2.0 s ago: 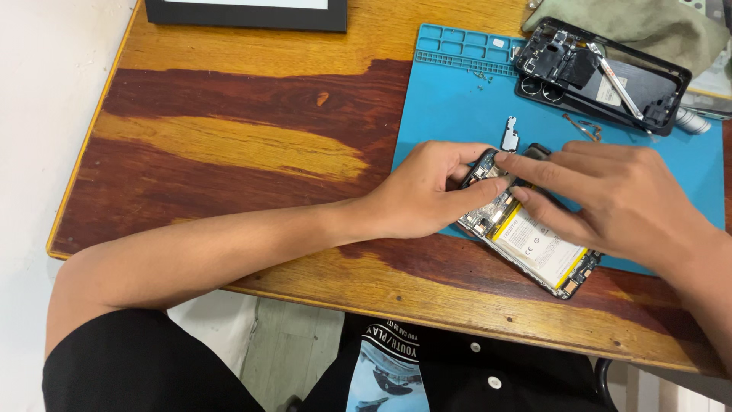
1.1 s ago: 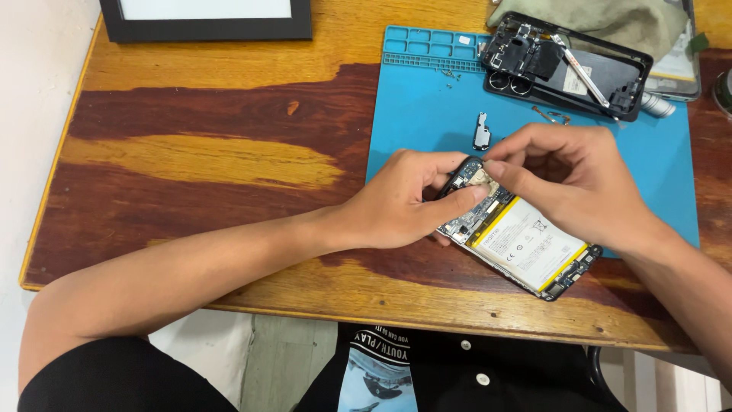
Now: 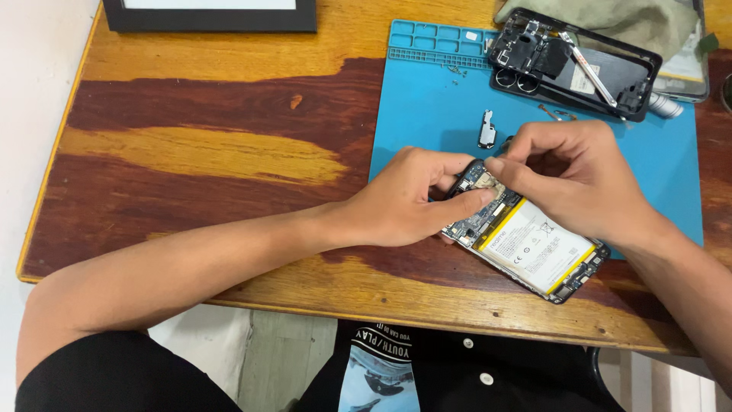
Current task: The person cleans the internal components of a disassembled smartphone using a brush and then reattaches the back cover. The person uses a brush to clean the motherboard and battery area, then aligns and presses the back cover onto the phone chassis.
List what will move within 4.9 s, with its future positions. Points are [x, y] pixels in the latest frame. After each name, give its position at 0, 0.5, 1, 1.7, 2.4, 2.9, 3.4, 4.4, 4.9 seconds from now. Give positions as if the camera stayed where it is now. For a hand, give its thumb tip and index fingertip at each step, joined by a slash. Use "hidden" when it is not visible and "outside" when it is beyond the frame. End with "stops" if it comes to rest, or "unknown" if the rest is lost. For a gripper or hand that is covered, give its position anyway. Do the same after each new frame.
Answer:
open smartphone chassis with battery: [523, 231] [522, 217] [499, 115] [478, 134] [484, 133] [485, 147] [486, 204] [498, 210] [499, 215]
black-handled cleaning brush: hidden hidden hidden hidden hidden hidden [610, 203] [567, 197] [573, 199]
left hand: [486, 200]/[493, 197] [479, 183]/[494, 177] [438, 105]/[451, 94] [458, 143]/[440, 114] [412, 79]/[446, 99] [446, 128]/[457, 104] [458, 186]/[470, 157] [453, 261]/[455, 155] [454, 252]/[456, 170]
right hand: [496, 170]/[503, 184] [539, 133]/[505, 163] [550, 134]/[530, 140] [518, 174]/[508, 164] [524, 170]/[517, 144] [539, 201]/[568, 89] [568, 194]/[583, 180] [561, 201]/[537, 173] [558, 209]/[532, 183]

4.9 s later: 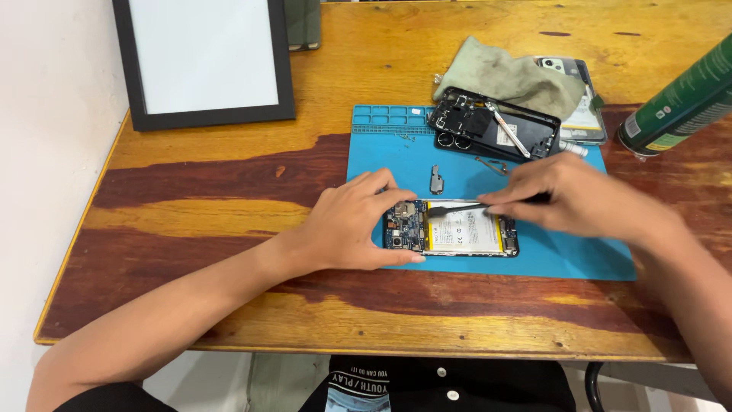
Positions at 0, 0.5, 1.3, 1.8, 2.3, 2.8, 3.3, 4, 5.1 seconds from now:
black-handled cleaning brush: [494, 204] [493, 208] [495, 194] [504, 155] stops
small silver and black speaker module: [436, 180] [436, 180] [436, 180] [436, 180] [438, 169] [517, 193] [516, 213] [518, 223] [513, 226]
right hand: [497, 218]/[473, 200] [499, 221]/[475, 202] [499, 205]/[480, 188] [444, 196]/[438, 166] [427, 187]/[431, 161] [505, 202]/[500, 188] [507, 214]/[502, 205] [503, 227]/[500, 219] [500, 240]/[523, 224]

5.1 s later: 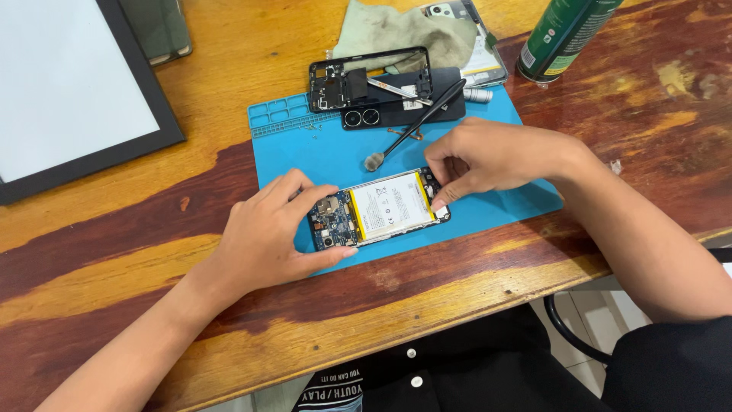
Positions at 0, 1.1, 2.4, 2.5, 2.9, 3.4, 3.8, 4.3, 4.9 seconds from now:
open smartphone chassis with battery: [379, 209] [362, 213] [355, 212] stops
small silver and black speaker module: [438, 204] [418, 205] [413, 205] [415, 205] [415, 206] [414, 208] stops
left hand: [349, 253]/[332, 192] [354, 267]/[333, 195] [399, 292]/[416, 215] [397, 291]/[416, 217] [400, 287]/[419, 220] [399, 290]/[413, 220] stops
right hand: [437, 212]/[456, 189] [430, 223]/[405, 191] [424, 217]/[403, 193] [423, 213]/[408, 192] [418, 210]/[406, 194] [424, 206]/[409, 179] [437, 212]/[414, 210] [437, 224]/[418, 218] [440, 214]/[414, 212]

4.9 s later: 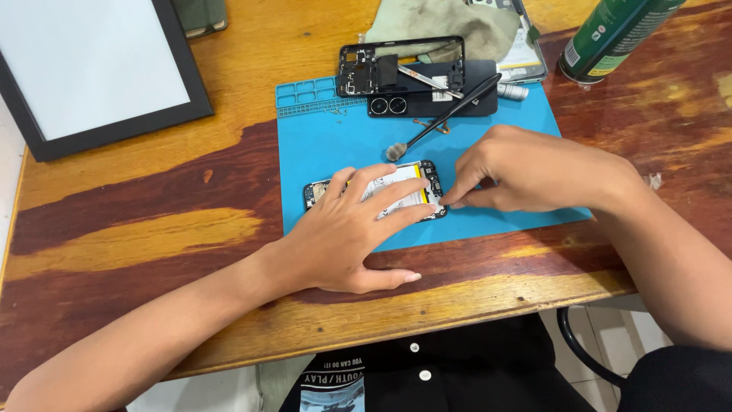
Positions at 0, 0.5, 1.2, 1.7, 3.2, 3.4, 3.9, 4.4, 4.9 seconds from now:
black-handled cleaning brush: [444, 117] [436, 124] [444, 113] [495, 95] [464, 150] [471, 158] [466, 162] stops
small silver and black speaker module: [436, 203] [434, 201] [419, 206] stops
thin orange flex cable: [431, 125] [431, 125] [431, 125] [431, 125] [431, 125] [431, 125] [431, 125] [427, 128] [484, 138]
left hand: [412, 280]/[432, 208] [420, 284]/[438, 208] [318, 129]/[318, 98] [311, 133]/[308, 99] [310, 136]/[303, 106] [307, 135]/[303, 106] [310, 134]/[306, 109] [312, 136]/[311, 120] [338, 226]/[344, 159]
right hand: [464, 206]/[437, 202] [448, 139]/[433, 118] [460, 113]/[456, 103] [507, 91]/[505, 83] [484, 148]/[495, 135] [500, 154]/[504, 136] [457, 127]/[454, 118] [440, 136]/[444, 127] [492, 95]/[497, 93]

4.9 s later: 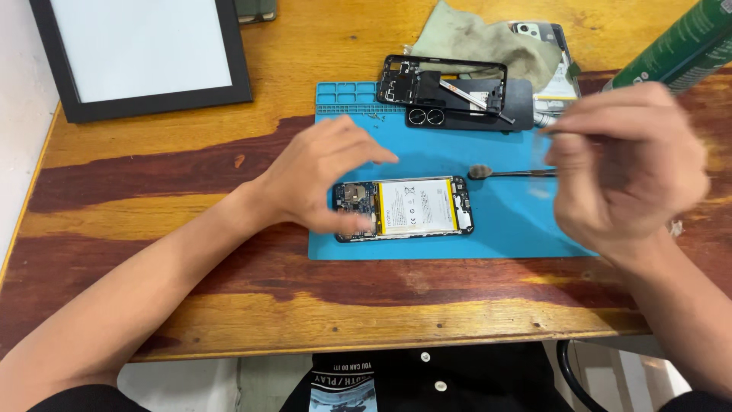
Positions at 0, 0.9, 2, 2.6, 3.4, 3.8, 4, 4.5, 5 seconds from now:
open smartphone chassis with battery: [403, 208] [416, 176] stops
black phone midframe: [441, 85] [441, 85] [441, 85] [441, 85] [441, 85] [441, 85] [442, 74] [431, 84] [411, 93]
silver metal tweezers: [470, 100] [470, 100] [470, 100] [470, 100] [469, 89] [468, 90] [459, 87] [455, 89] [453, 90]
thin orange flex cable: [539, 158] [426, 181] [416, 186] [417, 187] [392, 124] [390, 126] [392, 119] [403, 145] [411, 163]
left hand: [373, 227]/[386, 162] [379, 211]/[388, 148] [380, 180]/[398, 176] [383, 176]/[396, 171] [364, 124]/[368, 116] [361, 121]/[365, 114] [361, 122]/[365, 117] [374, 140]/[375, 130] [380, 151]/[381, 140]
right hand: [555, 118]/[560, 117] [449, 177]/[447, 170] [434, 199]/[430, 179] [435, 210]/[426, 162] [478, 89]/[481, 76] [459, 111]/[471, 45] [456, 109]/[463, 35] [461, 105]/[455, 51] [439, 145]/[436, 57]

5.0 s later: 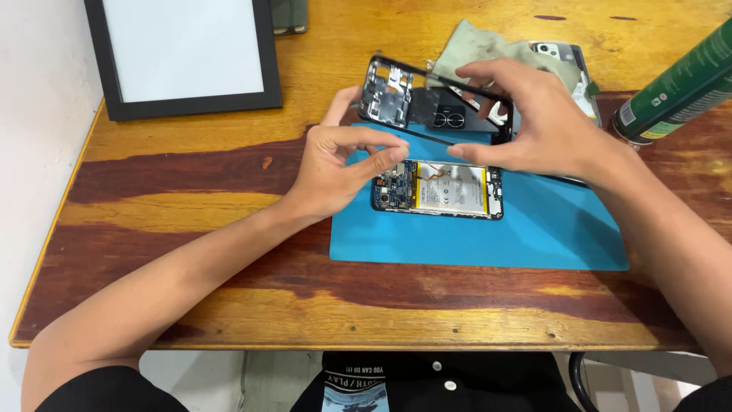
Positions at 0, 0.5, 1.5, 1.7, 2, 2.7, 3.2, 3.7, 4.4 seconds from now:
black phone midframe: [436, 103] [435, 111] [442, 127] [442, 127] [436, 124] [440, 116] [445, 123] [447, 121] [437, 113]
silver metal tweezers: [474, 103] [473, 101] [471, 99] [470, 98] [469, 97] [468, 88] stops
thin orange flex cable: [431, 169] [431, 169] [415, 140] [418, 144] [420, 141] [419, 145] [422, 148] [424, 129] [419, 136]
left hand: [403, 157]/[404, 147] [400, 155]/[404, 142] [387, 134]/[395, 127] [390, 133]/[397, 125] [397, 132]/[401, 124] [397, 138]/[398, 122] [404, 148]/[404, 121] [396, 136]/[394, 111] [402, 156]/[411, 145]
right hand: [458, 154]/[458, 73] [460, 149]/[456, 89] [475, 104]/[468, 143] [473, 105]/[463, 141] [472, 106]/[459, 132] [438, 153]/[439, 139] [440, 159]/[438, 151] [446, 139]/[448, 137] [447, 147]/[444, 142]

